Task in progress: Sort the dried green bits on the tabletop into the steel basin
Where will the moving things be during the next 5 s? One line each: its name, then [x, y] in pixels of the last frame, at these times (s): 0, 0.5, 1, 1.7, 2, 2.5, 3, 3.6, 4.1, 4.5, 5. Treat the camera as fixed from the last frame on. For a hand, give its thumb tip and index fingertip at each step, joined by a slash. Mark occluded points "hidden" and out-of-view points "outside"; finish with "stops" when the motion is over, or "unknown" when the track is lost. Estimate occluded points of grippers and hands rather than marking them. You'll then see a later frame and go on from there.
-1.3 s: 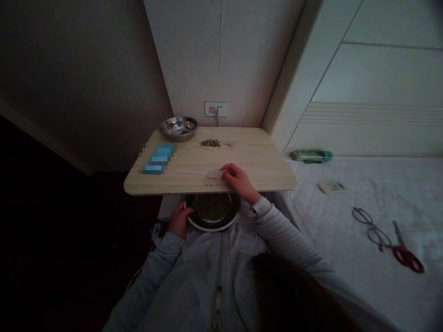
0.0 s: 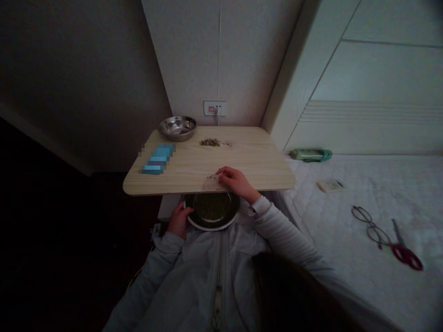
clear plastic scraper: [212, 183] [218, 169] [214, 172] [213, 178] [213, 178] [211, 180] [211, 182] [213, 178] [212, 181] [212, 182] [220, 182]
right hand: [221, 178]/[216, 176] [227, 168]/[224, 163] [223, 169]/[219, 165] [222, 173]/[217, 170] [223, 174]/[218, 171] [221, 176]/[217, 173] [221, 179]/[217, 176] [223, 176]/[219, 172] [222, 177]/[218, 174] [222, 178]/[218, 175] [228, 177]/[225, 175]

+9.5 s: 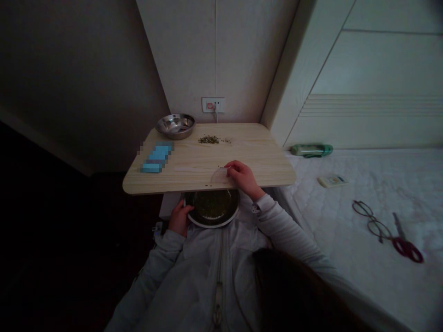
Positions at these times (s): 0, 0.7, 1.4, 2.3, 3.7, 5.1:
right hand: [230, 171]/[225, 169] [227, 174]/[222, 171] [225, 173]/[220, 170] [225, 174]/[220, 171] [222, 175]/[217, 172] [225, 173]/[221, 169]

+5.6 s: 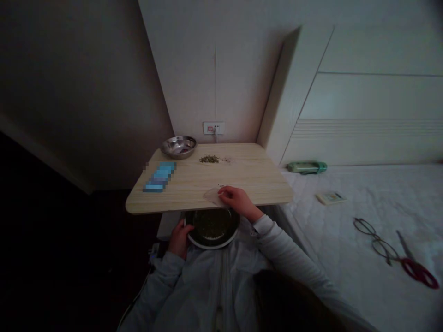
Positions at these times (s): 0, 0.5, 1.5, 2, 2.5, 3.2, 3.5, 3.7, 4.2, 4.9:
clear plastic scraper: [213, 196] [228, 189] [231, 171] [224, 181] [220, 183] [216, 189] [222, 183] [223, 181] [230, 175] [222, 181]
right hand: [220, 197]/[219, 195] [238, 190]/[235, 189] [236, 170]/[235, 168] [231, 181]/[231, 180] [227, 183]/[226, 182] [223, 189]/[223, 188] [229, 183]/[229, 182] [230, 181]/[231, 179] [236, 175]/[236, 175] [229, 180]/[230, 179]

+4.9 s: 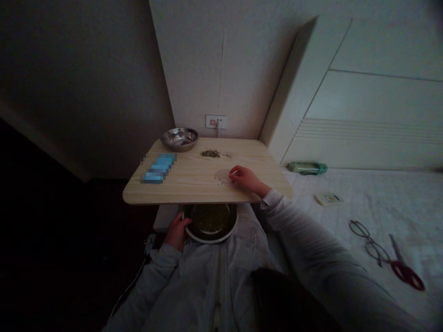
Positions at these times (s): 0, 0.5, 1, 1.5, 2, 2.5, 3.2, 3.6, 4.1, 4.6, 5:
clear plastic scraper: [223, 176] [222, 178] [217, 185] [211, 190] [209, 189] [208, 194] [226, 181] [227, 181] [231, 178] [233, 179] [226, 172]
right hand: [230, 176]/[230, 175] [230, 180]/[229, 178] [225, 186]/[224, 184] [220, 189]/[218, 188] [217, 187]/[214, 184] [217, 192]/[213, 189] [235, 180]/[232, 177] [236, 179]/[233, 177] [238, 176]/[236, 174] [240, 172]/[236, 176] [233, 169]/[231, 170]

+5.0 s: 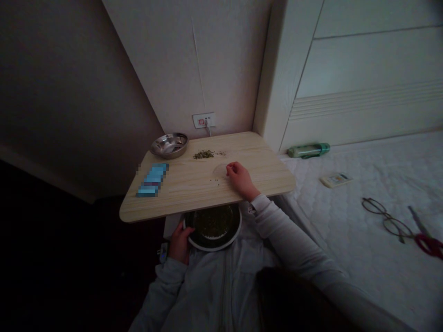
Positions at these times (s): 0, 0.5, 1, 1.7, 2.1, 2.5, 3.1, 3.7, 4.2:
clear plastic scraper: [221, 172] [218, 174] [215, 177] [215, 179] [215, 178] [226, 182] stops
right hand: [228, 168]/[227, 169] [225, 173]/[224, 173] [223, 175]/[222, 176] [222, 176]/[221, 177] [223, 176]/[222, 177] [234, 178]/[234, 180] stops

